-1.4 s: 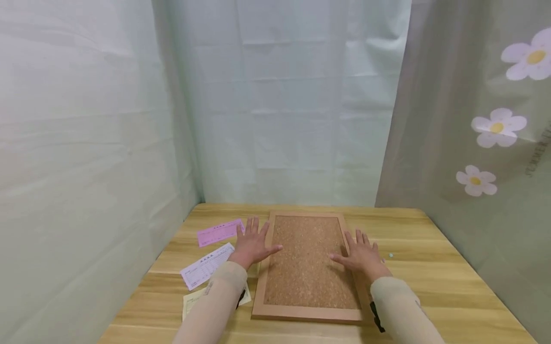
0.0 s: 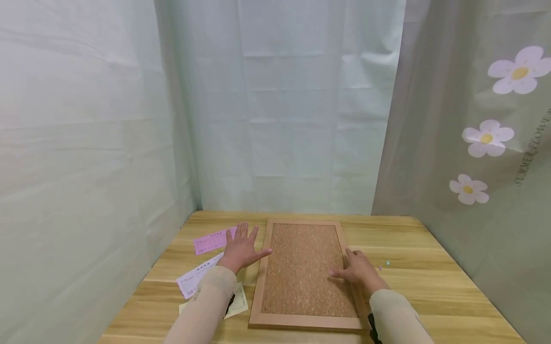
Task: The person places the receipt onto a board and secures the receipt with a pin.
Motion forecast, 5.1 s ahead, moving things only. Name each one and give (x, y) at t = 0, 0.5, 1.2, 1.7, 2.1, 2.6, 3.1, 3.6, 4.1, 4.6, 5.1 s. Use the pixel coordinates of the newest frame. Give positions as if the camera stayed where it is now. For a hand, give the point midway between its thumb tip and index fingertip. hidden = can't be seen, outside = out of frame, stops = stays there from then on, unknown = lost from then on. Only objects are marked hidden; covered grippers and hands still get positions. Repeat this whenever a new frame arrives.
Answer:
left hand: (254, 239) (250, 234) (242, 230) (232, 228) (227, 226) (216, 226) (206, 221) (198, 217) (194, 222) (185, 229) (184, 233)

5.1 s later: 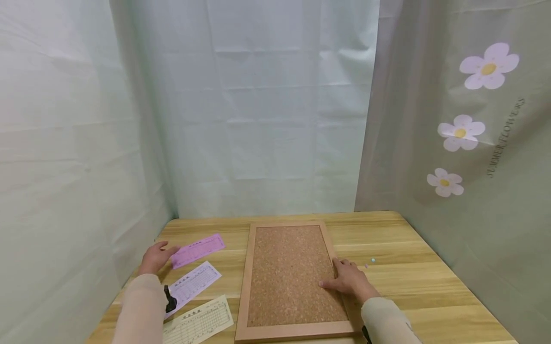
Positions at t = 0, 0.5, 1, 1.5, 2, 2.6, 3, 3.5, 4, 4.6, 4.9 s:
left hand: (161, 246) (163, 247) (162, 255) (163, 258) (163, 258) (165, 258) (166, 259) (164, 256) (159, 255) (158, 250) (160, 248)

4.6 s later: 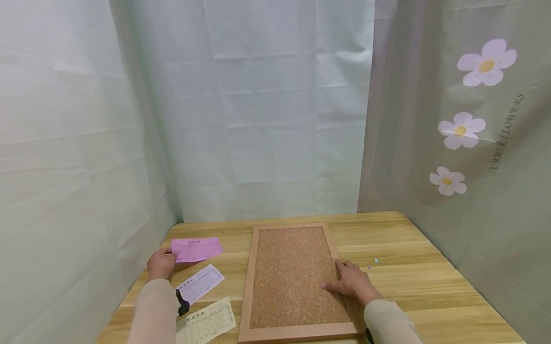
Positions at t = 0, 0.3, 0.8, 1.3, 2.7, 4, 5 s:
pink paper receipt: (196, 249) (198, 244) (207, 233) (223, 222) (267, 223) (292, 235) (295, 245)
left hand: (162, 253) (164, 251) (172, 241) (189, 229) (236, 226) (262, 236) (265, 247)
right hand: (321, 273) (321, 273) (321, 273) (321, 273) (322, 272) (316, 259) (297, 267)

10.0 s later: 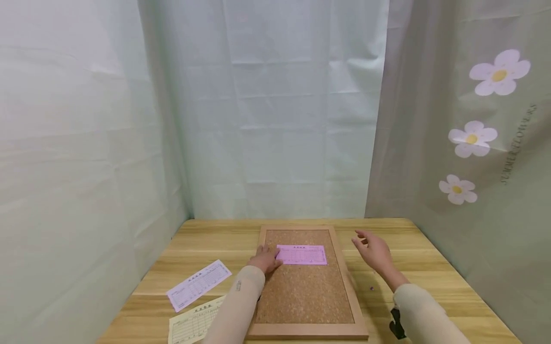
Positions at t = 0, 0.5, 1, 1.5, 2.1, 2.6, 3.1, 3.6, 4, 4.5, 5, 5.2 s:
right hand: (346, 236) (362, 234) (377, 239) (383, 247) (379, 253) (376, 260) (377, 265) (376, 266) stops

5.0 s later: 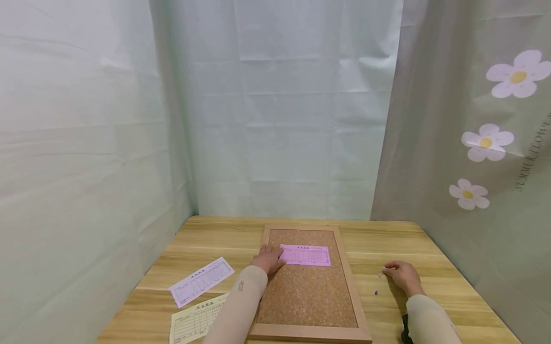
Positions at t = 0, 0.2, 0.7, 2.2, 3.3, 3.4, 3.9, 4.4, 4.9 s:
light blue push pin: (383, 268) (383, 267) (382, 267) (383, 261) (382, 258) (382, 257) (381, 258) (380, 257) (375, 256)
right hand: (377, 270) (377, 270) (377, 269) (376, 264) (375, 259) (375, 259) (375, 259) (373, 259) (368, 258)

